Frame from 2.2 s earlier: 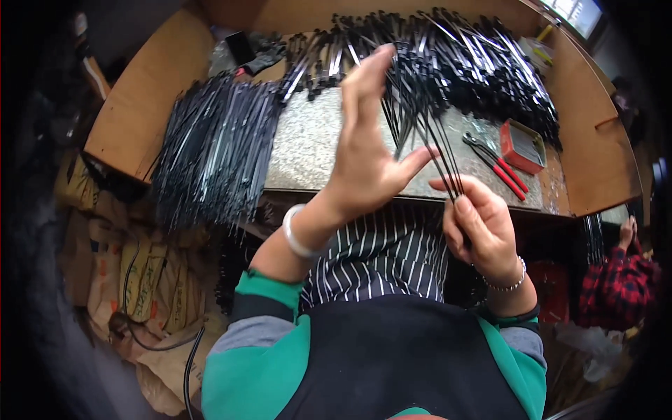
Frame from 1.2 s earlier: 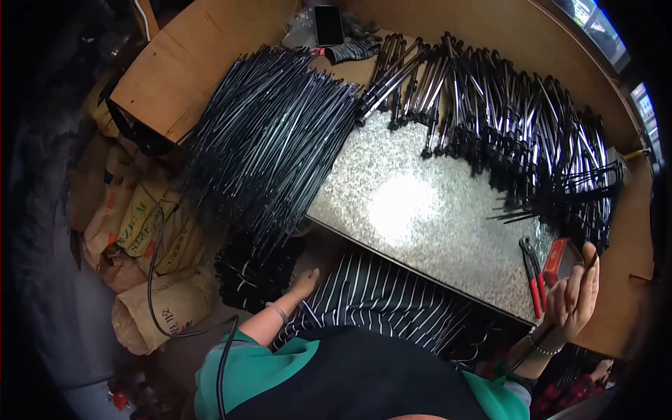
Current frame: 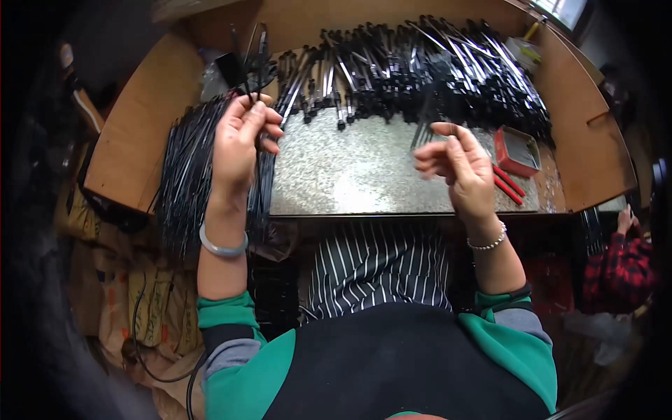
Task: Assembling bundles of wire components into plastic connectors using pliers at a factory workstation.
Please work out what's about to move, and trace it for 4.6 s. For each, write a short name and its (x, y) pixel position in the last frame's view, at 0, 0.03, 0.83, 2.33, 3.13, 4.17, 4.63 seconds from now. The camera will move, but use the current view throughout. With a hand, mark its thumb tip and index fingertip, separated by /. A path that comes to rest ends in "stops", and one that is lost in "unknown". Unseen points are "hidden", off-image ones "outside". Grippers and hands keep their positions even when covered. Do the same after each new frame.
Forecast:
bundle of black umbrella ribs: (430, 115) (433, 112) (447, 129) (480, 133) (496, 151) (442, 181) (440, 184)
few loose black ribs: (254, 89) (279, 88) (386, 142) (415, 157) hidden hidden hidden
left hand: (258, 102)/(270, 100) (278, 106)/(291, 103) (379, 87)/(401, 93) (462, 200)/(467, 193) (458, 167)/(402, 111) (441, 177)/(455, 163) (437, 189)/(444, 175)
right hand: (461, 138)/(442, 129) (457, 138)/(438, 128) (470, 180)/(449, 178) (495, 182)/(472, 175) (534, 206)/(503, 189) (447, 183)/(446, 176) (428, 186)/(428, 178)

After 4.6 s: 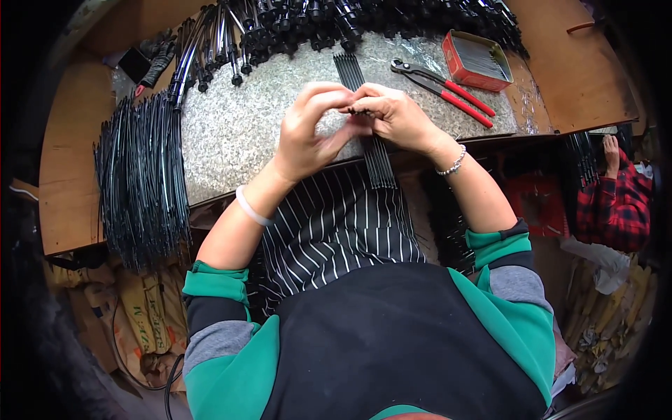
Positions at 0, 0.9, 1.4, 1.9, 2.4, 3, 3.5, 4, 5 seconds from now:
bundle of black umbrella ribs: (364, 118) (369, 123) (375, 124) (376, 123) (375, 123) (376, 125) (378, 128) (377, 135) (332, 220)
thin silver tie wire: hidden hidden hidden (419, 124) (416, 125) (410, 128) (397, 135) (374, 182) (281, 311)
thin silver tie wire: hidden hidden hidden hidden hidden hidden hidden (377, 183) (382, 141)
left hand: (357, 127)/(359, 107) (367, 130)/(410, 120) (377, 131)/(420, 124) (379, 130)/(417, 125) (380, 127)/(413, 125) (378, 132)/(419, 131) (387, 141)/(413, 137) (385, 169)/(399, 122) (338, 285)/(356, 233)
right hand: (353, 123)/(352, 112) (476, 60)/(477, 54) (477, 59)/(477, 54) (441, 129)/(437, 119) (438, 131)/(434, 121) (430, 129)/(429, 122) (411, 140)/(410, 129) (402, 173)/(403, 167) (406, 155)/(399, 145)

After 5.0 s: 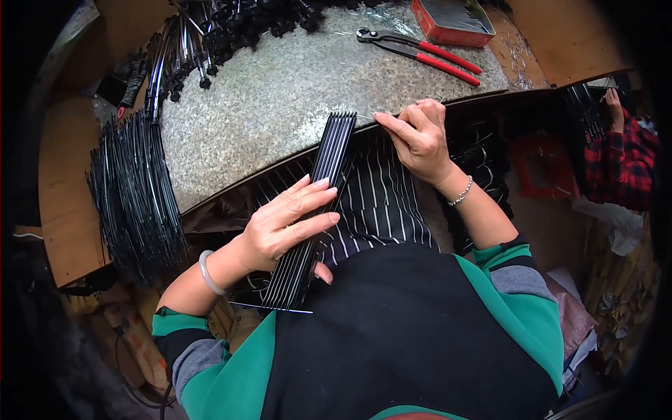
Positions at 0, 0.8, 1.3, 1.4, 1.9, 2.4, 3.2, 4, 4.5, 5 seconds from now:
bundle of black umbrella ribs: (312, 208) (313, 214) (317, 216) (381, 129) (384, 106) (405, 109) (362, 128) (319, 112) (317, 106) (309, 118)
metal shaft with black plastic hubs: hidden hidden hidden hidden hidden (232, 72) (221, 150) (257, 149) (258, 144) (272, 136)
thin silver tie wire: (271, 308) (263, 303) (290, 211) (389, 80) (342, 55) (367, 58) (326, 75) (286, 48) (286, 41) (278, 61)
left hand: (328, 274)/(339, 218) (317, 282)/(336, 221) (350, 266)/(358, 198) (386, 192)/(387, 148) outside (154, 38)/(190, 16) (180, 117)/(178, 54) (217, 95)/(200, 41) (225, 92)/(208, 44) (226, 86)/(235, 38)
right hand: (389, 127)/(379, 117) (379, 133)/(361, 122) (377, 222)/(350, 147) (360, 217)/(331, 156) (357, 154)/(340, 146) (388, 151)/(362, 146) (356, 157)/(338, 164) (315, 149)/(300, 157) (307, 139)/(296, 152) (304, 132)/(287, 121)

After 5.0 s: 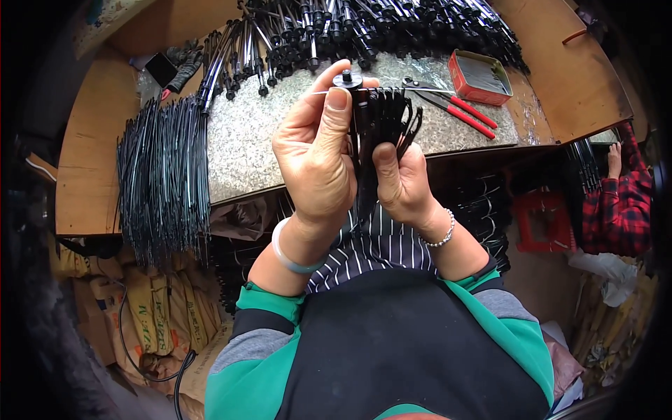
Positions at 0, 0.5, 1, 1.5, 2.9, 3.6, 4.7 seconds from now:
bundle of black umbrella ribs: (380, 136) (377, 137) (377, 124) (374, 133) (350, 145) (345, 147) (335, 137)
metal shaft with black plastic hubs: (355, 142) (365, 141) (363, 133) (364, 140) (345, 145) (343, 146) (333, 137)
thin silver tie wire: (368, 89) (384, 86) (390, 79) (386, 86) (359, 82) (356, 85) (338, 77)
thin silver tie wire: hidden (369, 211) hidden hidden hidden (381, 223) hidden
left hand: (336, 94)/(342, 62) (334, 73)/(370, 66) (364, 97)/(342, 64) (344, 96)/(344, 73) (306, 107)/(327, 76) (300, 100)/(336, 75) (261, 97)/(317, 66)
right hand: (373, 147)/(352, 138) (374, 140)/(354, 129) (367, 137)/(369, 117) (371, 136)/(359, 117) (363, 138)/(362, 123) (361, 144)/(359, 134) (343, 139)/(340, 136)

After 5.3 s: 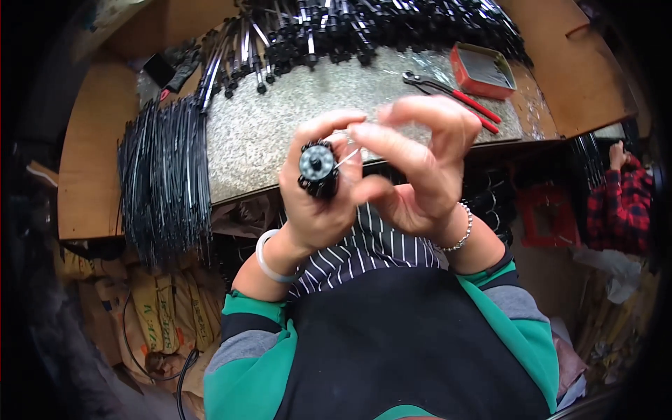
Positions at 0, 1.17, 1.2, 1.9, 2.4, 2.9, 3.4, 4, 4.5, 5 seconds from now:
bundle of black umbrella ribs: (320, 181) (279, 151) (280, 150) (286, 142) (289, 159) (293, 163) (299, 159) (314, 154) (302, 139) (357, 80)
metal shaft with black plastic hubs: (319, 176) (278, 146) (280, 145) (285, 138) (289, 154) (293, 158) (298, 155) (314, 149) (340, 153) (344, 25)
red-handled pliers: (454, 97) (459, 86) (449, 91) (387, 142) (387, 192) (380, 187) (380, 170) (403, 152) (448, 109) (466, 109)
thin silver tie wire: (344, 155) (303, 129) (305, 128) (305, 119) (306, 146) (313, 149) (314, 145) hidden hidden hidden
left hand: (354, 153)/(351, 120) (311, 116)/(321, 95) (312, 116)/(323, 95) (323, 117)/(333, 101) (333, 137)/(343, 117) (337, 144)/(348, 120) (340, 138)/(350, 118) (350, 142)/(361, 115) (194, 97)/(237, 61) (359, 65)/(325, 32)
right hand: (350, 209)/(384, 112) (472, 133)/(474, 130) (469, 143)/(470, 132) (449, 195)/(460, 173) (434, 240)/(417, 198) (424, 239)/(408, 189) (422, 215)/(401, 157) (454, 172)/(468, 160) (419, 144)/(432, 84) (338, 99)/(329, 84)

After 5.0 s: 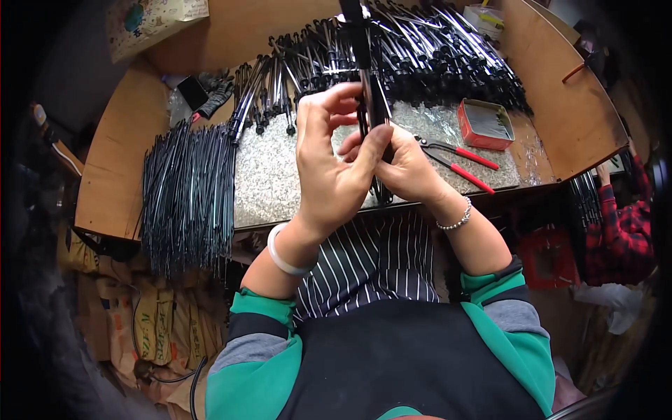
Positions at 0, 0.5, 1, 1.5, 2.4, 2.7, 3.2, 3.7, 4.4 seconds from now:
bundle of black umbrella ribs: (375, 136) (377, 135) (389, 136) (391, 138) (380, 141) (385, 136) (391, 139) (389, 146) (381, 152)
metal shaft with black plastic hubs: (368, 89) (370, 88) (391, 88) (394, 91) (379, 98) (373, 105) (383, 107) (378, 110) (376, 105)
thin silver tie wire: hidden (409, 105) (433, 69) (433, 89) (419, 94) (413, 104) (418, 108) (425, 131) (393, 128)
left hand: (378, 127)/(354, 98) (387, 111)/(361, 75) (396, 103)/(377, 63) (398, 98)/(381, 36) (383, 110)/(370, 64) (370, 110)/(365, 71) (377, 118)/(371, 84) (380, 126)/(369, 91) (381, 121)/(357, 89)
right hand: (358, 150)/(351, 137) (388, 162)/(442, 118) (403, 132)/(415, 83) (401, 128)/(404, 108) (382, 141)/(401, 118) (391, 147)/(401, 132) (394, 151)/(398, 129) (390, 159)/(393, 132) (386, 157)/(390, 125)

